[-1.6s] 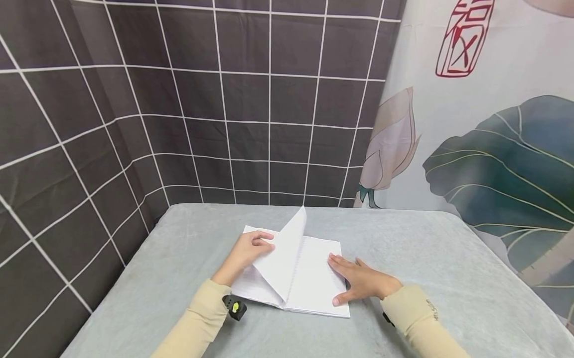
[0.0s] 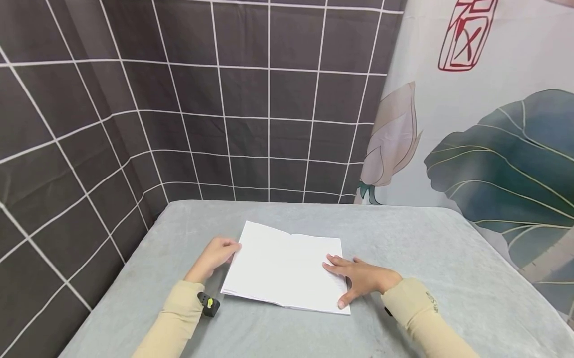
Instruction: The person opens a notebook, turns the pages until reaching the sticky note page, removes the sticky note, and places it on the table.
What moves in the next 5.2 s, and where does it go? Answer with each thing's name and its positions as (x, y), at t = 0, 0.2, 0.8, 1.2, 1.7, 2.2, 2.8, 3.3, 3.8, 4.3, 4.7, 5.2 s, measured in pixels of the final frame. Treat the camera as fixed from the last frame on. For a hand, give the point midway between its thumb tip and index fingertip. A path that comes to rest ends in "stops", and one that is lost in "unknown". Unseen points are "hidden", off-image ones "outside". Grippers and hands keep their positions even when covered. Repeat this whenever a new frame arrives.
left hand: (242, 249) (241, 252) (240, 255) (240, 257) (240, 258) (240, 259) (239, 259) (236, 257) (246, 246) (285, 259) (308, 288) (314, 301)

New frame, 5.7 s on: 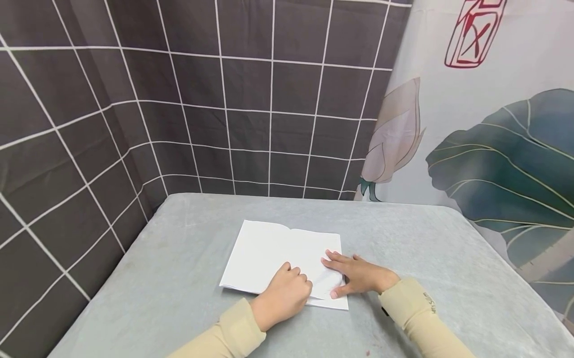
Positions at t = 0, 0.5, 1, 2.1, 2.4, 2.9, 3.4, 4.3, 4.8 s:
left hand: (309, 293) (309, 294) (309, 291) (289, 276) (281, 258) (264, 243) (252, 236) (241, 250) (241, 250)
right hand: (331, 279) (331, 280) (330, 279) (339, 266) (336, 269) (333, 271) (331, 279) (335, 285) (334, 284)

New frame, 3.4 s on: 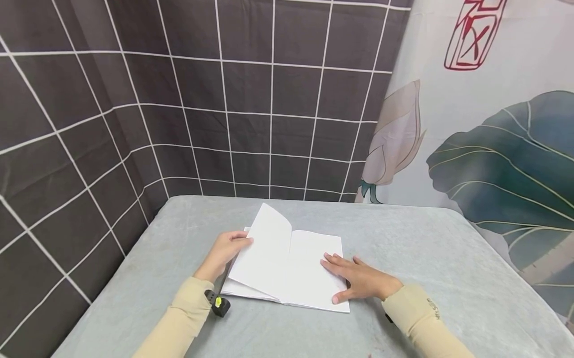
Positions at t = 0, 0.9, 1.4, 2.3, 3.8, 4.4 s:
left hand: (253, 239) (241, 252) (242, 252) (242, 249) (315, 295) (311, 290)

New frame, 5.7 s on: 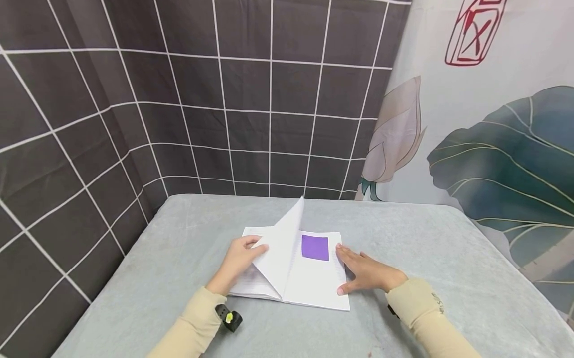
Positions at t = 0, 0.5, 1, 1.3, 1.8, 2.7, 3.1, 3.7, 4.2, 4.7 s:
left hand: (269, 246) (254, 240) (247, 242) (244, 247) (245, 250) stops

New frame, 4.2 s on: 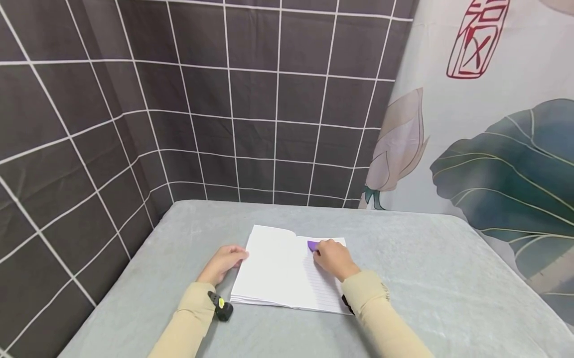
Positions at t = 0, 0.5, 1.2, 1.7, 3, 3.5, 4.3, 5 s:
purple sticky note: (314, 247) (317, 246) (325, 247) (330, 243) (345, 242) (365, 238) (366, 245) (365, 250)
right hand: (323, 258) (324, 257) (332, 249) (339, 247) (360, 243) (376, 241) (377, 256) (367, 271)

